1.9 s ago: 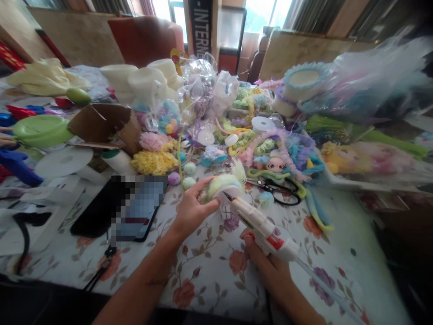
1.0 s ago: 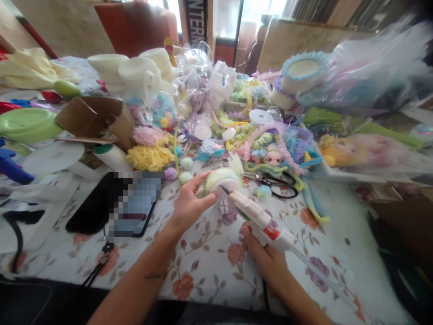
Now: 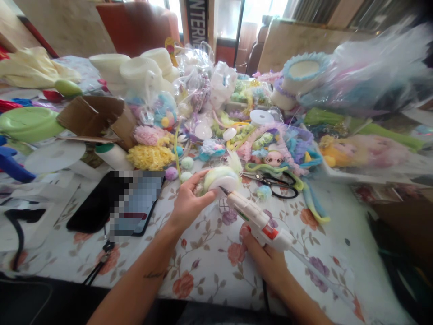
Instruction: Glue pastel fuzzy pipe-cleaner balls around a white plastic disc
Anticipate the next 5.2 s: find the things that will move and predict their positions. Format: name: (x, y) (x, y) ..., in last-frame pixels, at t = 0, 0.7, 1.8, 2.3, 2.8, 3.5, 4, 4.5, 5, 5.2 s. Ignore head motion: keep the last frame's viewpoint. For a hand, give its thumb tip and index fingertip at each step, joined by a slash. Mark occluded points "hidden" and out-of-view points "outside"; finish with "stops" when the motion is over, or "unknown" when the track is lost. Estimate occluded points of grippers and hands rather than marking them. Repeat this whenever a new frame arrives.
white plastic disc with fuzzy green trim: (224, 182) (210, 174) (216, 178) (215, 184) (217, 187) (220, 197) (226, 215) stops
white hot glue gun: (260, 220) (300, 215) (368, 215) stops
pastel green fuzzy ball: hidden (263, 226) (263, 226) (263, 226) (263, 226) (266, 222) (259, 205) (257, 206) stops
left hand: (218, 188)/(212, 171) (209, 177)/(204, 167) (213, 185)/(212, 182) (210, 181)/(208, 177) (213, 186)/(214, 180) (219, 194)/(219, 178) (226, 212)/(226, 194) (230, 216)/(229, 195) (232, 218)/(231, 195) (233, 220)/(230, 196)
right hand: (244, 228)/(243, 248) (281, 225)/(274, 229) unknown

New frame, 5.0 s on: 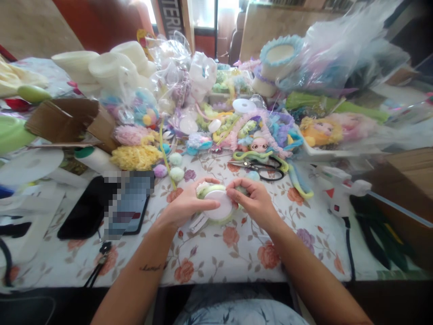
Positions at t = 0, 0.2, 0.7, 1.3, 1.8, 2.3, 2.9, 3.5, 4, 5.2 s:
pastel green fuzzy ball: (242, 190) (242, 191) (242, 191) (241, 191) (241, 191) (241, 191) (241, 191) (240, 191) (238, 190) (227, 183)

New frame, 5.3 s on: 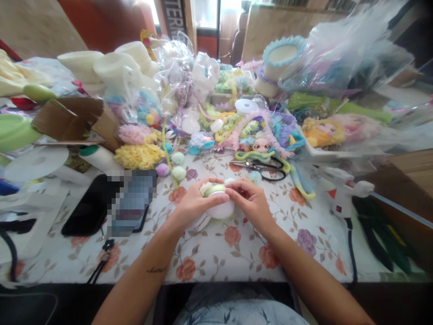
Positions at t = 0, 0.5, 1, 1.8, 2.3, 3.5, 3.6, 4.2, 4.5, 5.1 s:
white plastic disc with fuzzy green trim: (219, 201) (219, 201) (219, 197) (218, 189) (214, 187) (218, 187) (218, 188) (217, 188) (215, 186) (211, 189)
pastel green fuzzy ball: (230, 182) (229, 181) (230, 177) (245, 195) (240, 192) (238, 194) (238, 194) (236, 194) (234, 191) (214, 173)
left hand: (229, 194)/(224, 184) (228, 193)/(222, 184) (227, 190)/(220, 178) (225, 196)/(225, 179) (224, 189)/(214, 171) (227, 190)/(218, 172) (226, 190)/(218, 172) (222, 188)/(218, 174) (219, 186)/(214, 170) (205, 174)/(201, 165)
right hand: (226, 189)/(225, 189) (230, 186)/(223, 189) (240, 177)/(241, 170) (238, 198)/(237, 188) (234, 195)/(232, 183) (221, 195)/(227, 181) (221, 194)/(227, 180) (223, 196)/(226, 179) (222, 197)/(226, 180) (228, 192)/(237, 166)

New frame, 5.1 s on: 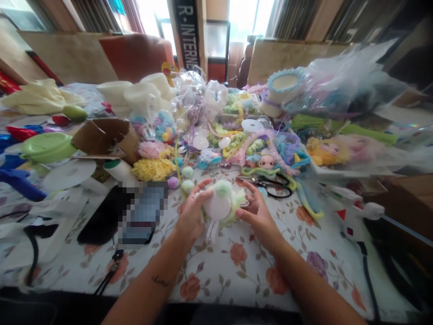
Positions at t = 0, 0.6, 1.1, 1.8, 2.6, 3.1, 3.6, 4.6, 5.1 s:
white plastic disc with fuzzy green trim: (219, 204) (218, 200) (217, 198) (232, 206) (233, 206) (227, 197) (222, 191) (221, 195) (222, 195)
white hot glue gun: (353, 205) (353, 205) (353, 205) (353, 205) (353, 205) (353, 205) (356, 205) (263, 213) (265, 213)
pastel green fuzzy ball: (222, 189) (217, 180) (210, 179) (220, 185) (218, 187) (211, 183) (201, 181) stops
left hand: (214, 189)/(210, 181) (212, 186)/(210, 183) (212, 187)/(206, 182) (226, 196)/(214, 181) (229, 201)/(216, 180) (228, 199)/(215, 182) (223, 197)/(211, 180) stops
right hand: (235, 208)/(244, 182) (248, 196)/(258, 179) (279, 186)/(279, 179) (238, 211)/(247, 185) (241, 213)/(252, 183) (305, 211)/(306, 205) (339, 216)/(349, 223) (250, 225)/(252, 242) (250, 227)/(248, 238)

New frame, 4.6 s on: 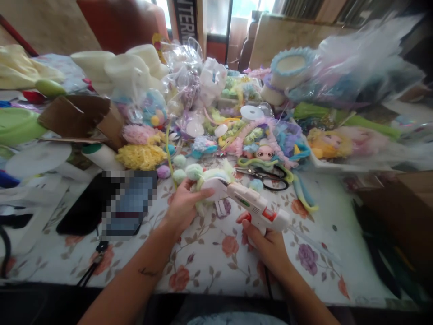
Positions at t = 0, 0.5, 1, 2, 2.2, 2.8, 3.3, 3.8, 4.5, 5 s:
white plastic disc with fuzzy green trim: (214, 186) (215, 187) (215, 187) (214, 186) (213, 186) (212, 184) (208, 181) (203, 178) (209, 194) (206, 188)
white hot glue gun: (258, 207) (259, 206) (259, 206) (257, 206) (257, 206) (254, 208) (251, 209) (358, 204) (352, 203) (352, 203)
pastel green fuzzy ball: (194, 172) (194, 173) (195, 173) (192, 172) (192, 172) (191, 171) (187, 170) (184, 173) (196, 173) (209, 168)
left hand: (215, 187)/(204, 172) (216, 188)/(206, 174) (216, 189)/(206, 174) (214, 187)/(204, 171) (214, 186)/(203, 170) (212, 185)/(201, 169) (210, 183)/(199, 168) (206, 178)/(201, 166) (214, 200)/(211, 184) (209, 193)/(201, 173)
right hand: (243, 219)/(244, 235) (243, 220)/(241, 230) (243, 220)/(242, 233) (242, 221)/(242, 234) (241, 221)/(242, 235) (240, 222)/(240, 237) (240, 224)/(235, 226) (344, 212)/(339, 219) (305, 219)/(297, 214) (257, 190)/(254, 195)

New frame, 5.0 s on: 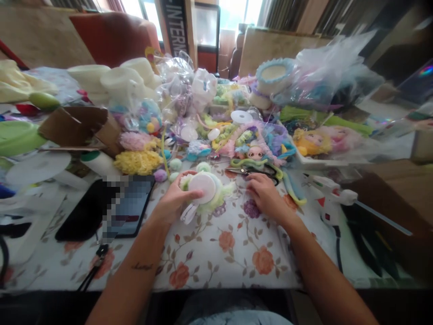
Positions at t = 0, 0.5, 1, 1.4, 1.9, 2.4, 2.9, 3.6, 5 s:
white plastic disc with fuzzy green trim: (202, 188) (210, 195) (212, 198) (216, 192) (214, 182) (213, 180) (211, 181) (207, 176) (205, 177)
pastel green fuzzy ball: (204, 169) (222, 178) (224, 181) (228, 180) (232, 176) (234, 178) hidden hidden hidden
pastel blue-green fuzzy ball: (246, 188) (242, 194) (237, 205) (236, 202) (234, 196) (232, 197) (231, 202) (219, 201) (214, 204)
left hand: (205, 192)/(197, 174) (210, 196)/(202, 174) (210, 190)/(209, 187) (191, 173)/(203, 178) (210, 187)/(211, 180) (203, 180)/(207, 174) (200, 179)/(202, 174) (206, 183)/(204, 171) (210, 187)/(200, 171)
right hand: (249, 188)/(247, 192) (243, 183)/(242, 188) (237, 192)/(237, 196) (239, 190)/(238, 190) (238, 184)/(235, 183) (236, 188)/(236, 191) (229, 198)/(228, 195) (224, 194)/(224, 197) (219, 191)/(219, 194)

